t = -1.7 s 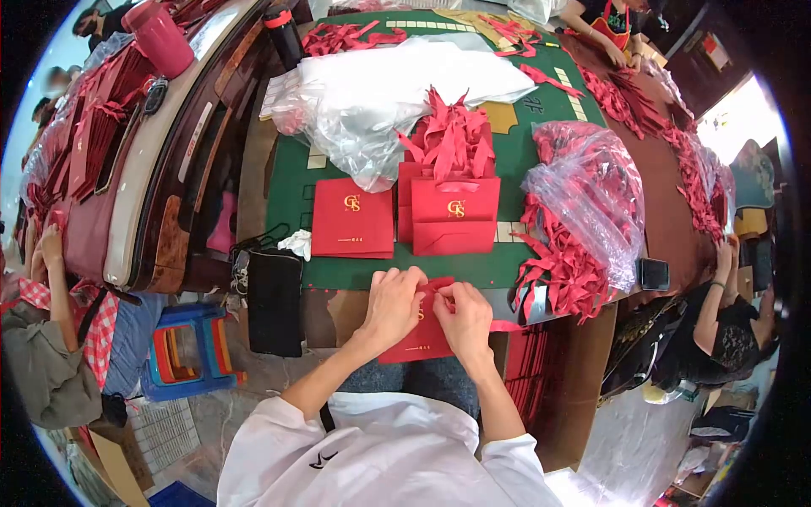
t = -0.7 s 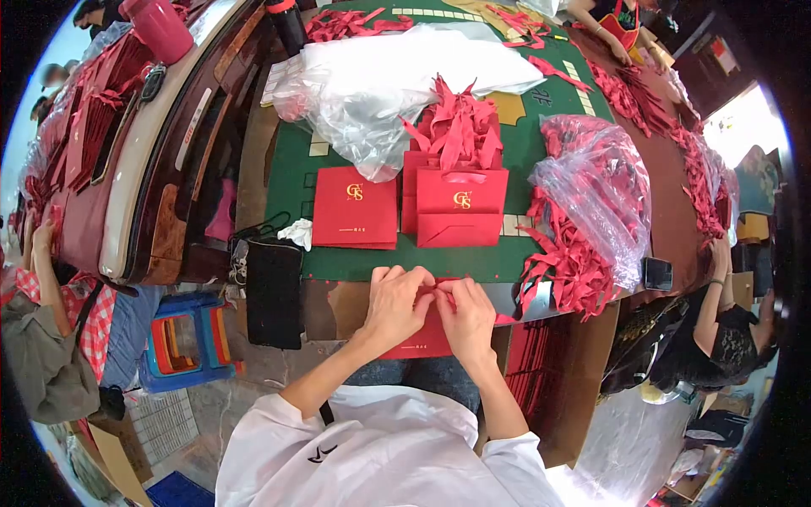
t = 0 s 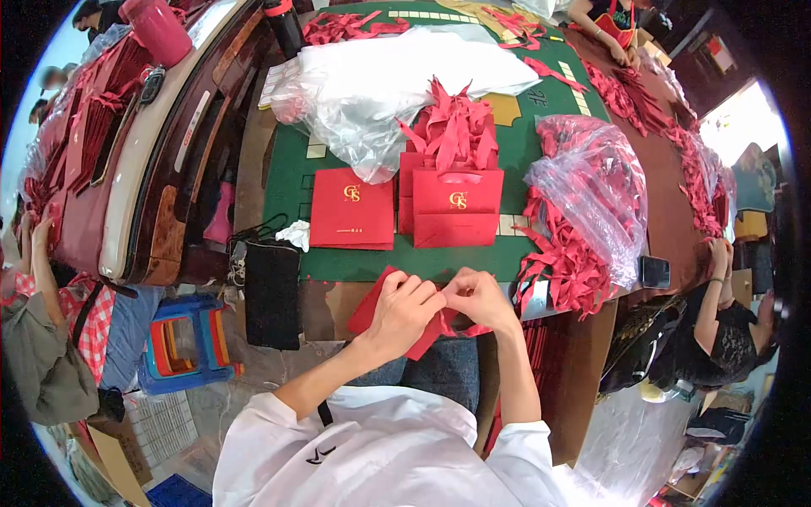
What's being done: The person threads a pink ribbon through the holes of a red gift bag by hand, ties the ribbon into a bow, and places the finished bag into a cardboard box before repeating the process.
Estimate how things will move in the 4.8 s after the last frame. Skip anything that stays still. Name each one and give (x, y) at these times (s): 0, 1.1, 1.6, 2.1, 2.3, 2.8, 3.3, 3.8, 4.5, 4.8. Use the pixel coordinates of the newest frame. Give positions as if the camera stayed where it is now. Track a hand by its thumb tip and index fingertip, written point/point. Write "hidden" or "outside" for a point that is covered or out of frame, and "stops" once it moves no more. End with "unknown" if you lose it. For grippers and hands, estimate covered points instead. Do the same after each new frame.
red gift bag with gold logo: (397, 313) (408, 306) (426, 301) (425, 300) (423, 301) (431, 312) (436, 316) (450, 311) (433, 335) (435, 332)
pink ribbon: (452, 328) (440, 299) (437, 300) (443, 281) (449, 272) (449, 276) (448, 276) (462, 280) (444, 316) (435, 340)
left hand: (433, 307)/(434, 305) (444, 318)/(439, 298) (395, 321)/(396, 316) (413, 295)/(408, 285) (395, 286)/(386, 270) (410, 288)/(412, 268) (411, 284)/(410, 274) (413, 285)/(412, 277) (428, 308)/(423, 301) (432, 311)/(431, 303)
right hand: (441, 297)/(443, 298) (442, 278)/(439, 286) (478, 273)/(484, 277) (417, 306)/(419, 293) (430, 289)/(433, 282) (431, 283)/(436, 281) (428, 293)/(435, 292) (427, 291)/(433, 291) (442, 293)/(445, 293) (440, 298)/(440, 302)

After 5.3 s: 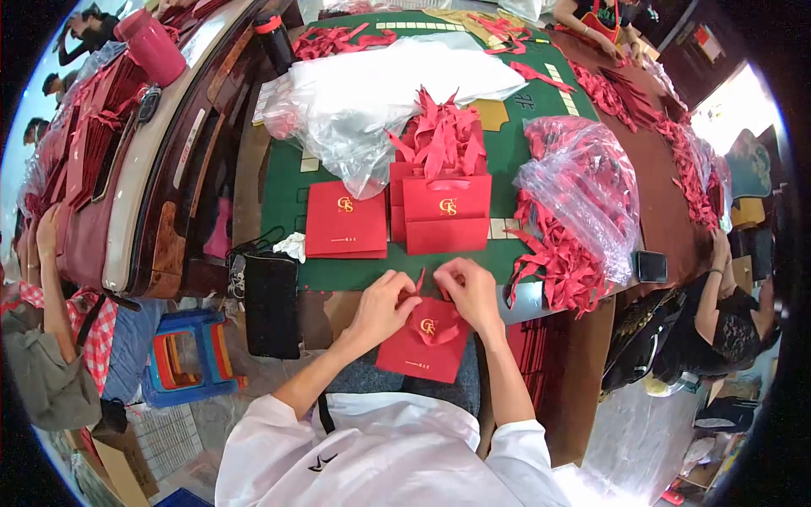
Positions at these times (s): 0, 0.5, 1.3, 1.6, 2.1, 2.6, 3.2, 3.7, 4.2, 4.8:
red gift bag with gold logo: (423, 340) (425, 337) (425, 335) (429, 317) (420, 330) (400, 321) (401, 321) (406, 323) (417, 327) (423, 327)
pink ribbon: (437, 337) (436, 335) (439, 337) (438, 314) (445, 274) (430, 269) (411, 260) (403, 254) (415, 264) (416, 266)
pink ribbon: hidden hidden hidden hidden hidden hidden hidden (523, 273) (485, 277) (484, 289)
left hand: (419, 298)/(410, 291) (427, 281)/(420, 276) (436, 297)/(435, 291) (418, 336)/(414, 287) (403, 345)/(405, 306) (389, 341)/(379, 295) (429, 347)/(427, 328) (410, 305)/(409, 279) (422, 309)/(424, 288) (424, 308)/(431, 290)
right hand: (437, 275)/(445, 274) (442, 279)/(447, 274) (443, 285)/(440, 285) (460, 260)/(455, 262) (469, 234)/(468, 236) (474, 249)/(481, 242) (436, 290)/(438, 277) (506, 298)/(515, 297) (448, 297)/(454, 294) (446, 302)/(450, 305)

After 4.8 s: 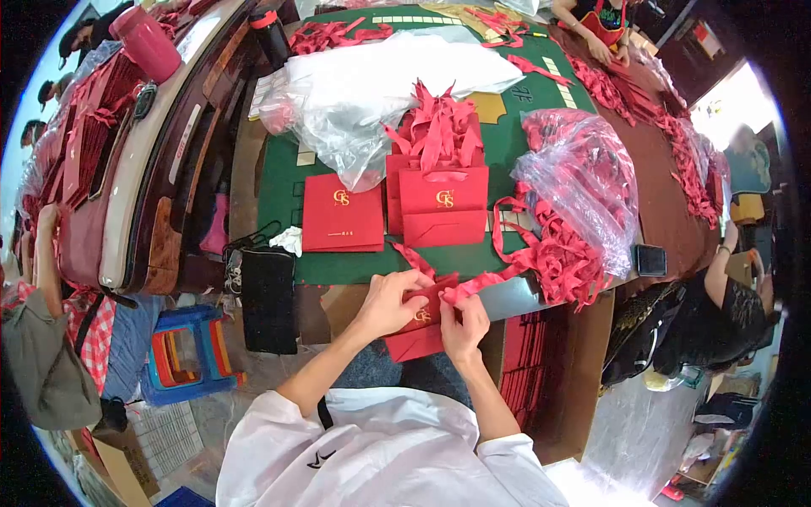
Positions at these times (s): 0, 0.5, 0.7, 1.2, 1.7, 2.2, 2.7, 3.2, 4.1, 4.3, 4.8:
red gift bag with gold logo: (421, 321) (418, 322) (414, 324) (418, 319) (422, 319) (413, 310) stops
pink ribbon: (482, 281) (481, 271) (479, 275) (500, 278) (487, 283) (448, 298) (447, 292) (437, 292) (450, 278) stops
left hand: (422, 302)/(428, 283) (421, 299)/(424, 283) (424, 298)/(423, 285) (430, 306)/(431, 300) (436, 311)/(435, 306) (427, 287)/(420, 278) (445, 316)/(441, 299) (411, 315)/(420, 318) (402, 302)/(405, 291) (390, 284)/(390, 261) (397, 290)/(398, 276)
right hand: (443, 295)/(447, 298) (439, 296)/(448, 296) (435, 298)/(442, 296) (444, 290)/(448, 289) (441, 283)/(442, 285) (458, 315)/(468, 312) (441, 270)/(445, 281) (458, 271)/(473, 268) (419, 314)/(424, 305) (415, 292)/(420, 286) (410, 294)/(415, 291)

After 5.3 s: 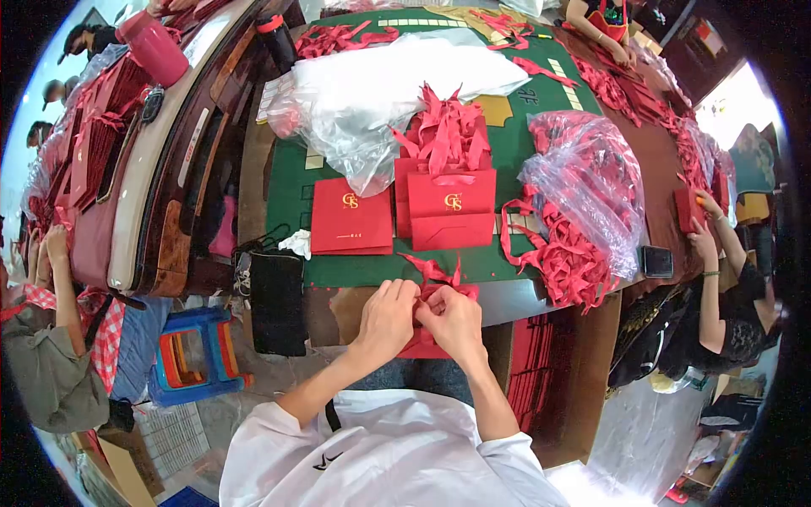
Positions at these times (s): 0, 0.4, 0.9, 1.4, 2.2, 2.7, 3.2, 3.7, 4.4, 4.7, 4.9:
red gift bag with gold logo: (430, 322) (441, 316) (436, 330) (434, 329) (429, 333) (433, 327) (438, 316) (428, 338) (448, 220) (445, 219) (447, 212)
pink ribbon: (427, 267) (430, 266) (437, 274) (437, 270) hidden hidden (449, 270) (457, 250) hidden hidden hidden
pink ribbon: (461, 289) (462, 287) (438, 331) (435, 342) (444, 324) (445, 323) (457, 312) (464, 279) (452, 192) hidden hidden
left hand: (411, 303)/(414, 294) (414, 304)/(416, 299) (427, 313)/(423, 307) (423, 307)/(420, 304) (441, 279)/(435, 263) (443, 278)/(440, 271) (429, 327)/(424, 274) (416, 340)/(405, 287) (433, 224)/(402, 186) (435, 209)/(389, 159) (440, 201)/(398, 154)
right hand: (419, 307)/(430, 305) (424, 301)/(431, 301) (437, 301)/(436, 298) (429, 295)/(432, 297) (455, 276)/(465, 275) (454, 270)/(451, 266) (478, 262)/(475, 263) (487, 238)/(481, 235) (485, 281)/(492, 270) (480, 232)/(509, 206) (472, 208)/(497, 182)

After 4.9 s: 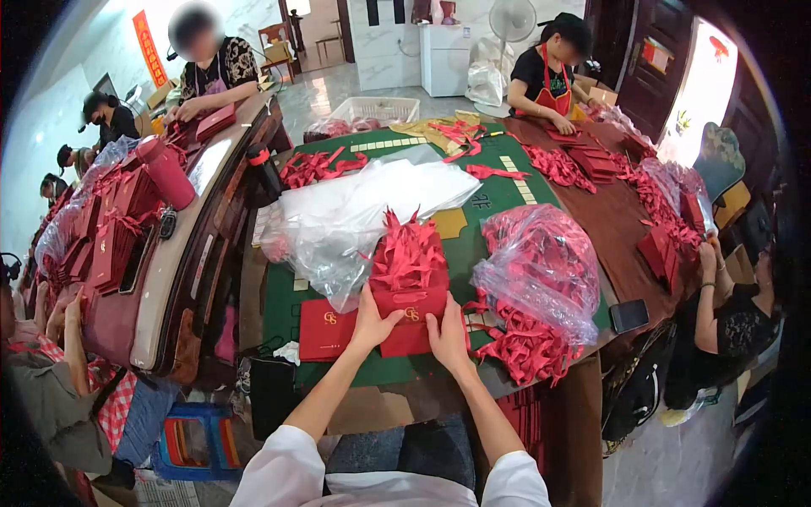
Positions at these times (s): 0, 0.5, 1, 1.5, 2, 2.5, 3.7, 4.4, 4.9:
red gift bag with gold logo: (411, 321) (419, 307) stops
red gift bag with gold logo: (332, 330) (332, 330) (334, 329) (354, 365) (382, 397) (381, 407) (392, 406) stops
left hand: (403, 312)/(366, 276) (400, 304)/(362, 275) (345, 313)/(328, 292) (366, 356)/(350, 329) (396, 388)/(382, 365) (390, 392)/(384, 373) (395, 386)/(395, 376) (397, 388)/(402, 379) (402, 391)/(402, 383)
right hand: (429, 315)/(449, 290) (441, 302)/(461, 281) (452, 387)/(451, 379) (483, 368)/(483, 359) (439, 383)/(441, 378) (430, 393)/(431, 384) (413, 394)/(416, 388) (410, 393)/(415, 385) (419, 383)/(421, 378)

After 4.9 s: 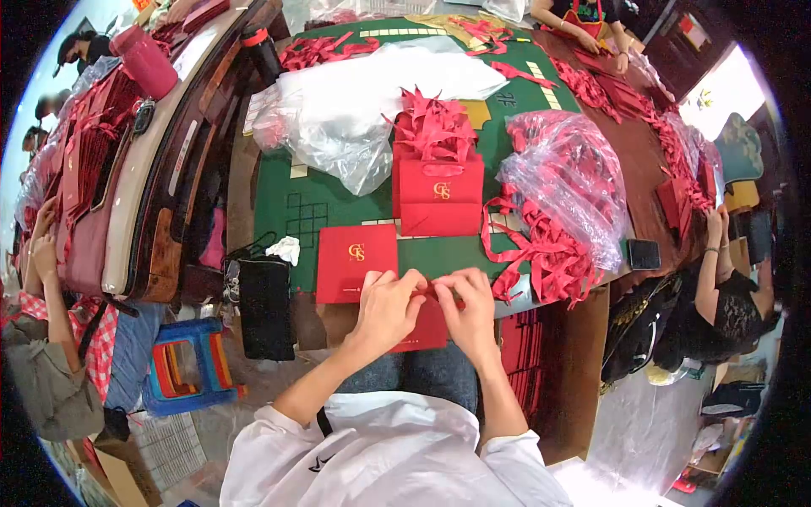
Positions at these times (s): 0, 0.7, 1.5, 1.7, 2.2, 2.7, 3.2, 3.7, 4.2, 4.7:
red gift bag with gold logo: (411, 314) (406, 313) (418, 309) (416, 301) (416, 301) (416, 301) (416, 301) (418, 300) (423, 307) (426, 309)
pink ribbon: (497, 286) (450, 303) (443, 275) (444, 284) (438, 308) (445, 271) (443, 268) (445, 268) (446, 271) (449, 277)
left hand: (419, 297)/(420, 286) (433, 303)/(431, 296) (436, 287)/(430, 275) (452, 313)/(446, 289) (406, 314)/(408, 308) (406, 294)/(398, 281) (400, 292)/(393, 274) (391, 280)/(392, 261) (399, 289)/(398, 270) (394, 281)/(396, 276)
right hand: (441, 288)/(443, 281) (430, 284)/(431, 287) (452, 279)/(438, 286) (446, 267)/(427, 268) (453, 274)/(446, 277) (407, 304)/(411, 286) (416, 291)/(417, 288) (411, 279)/(417, 278) (412, 286)/(418, 286) (408, 291)/(416, 294)

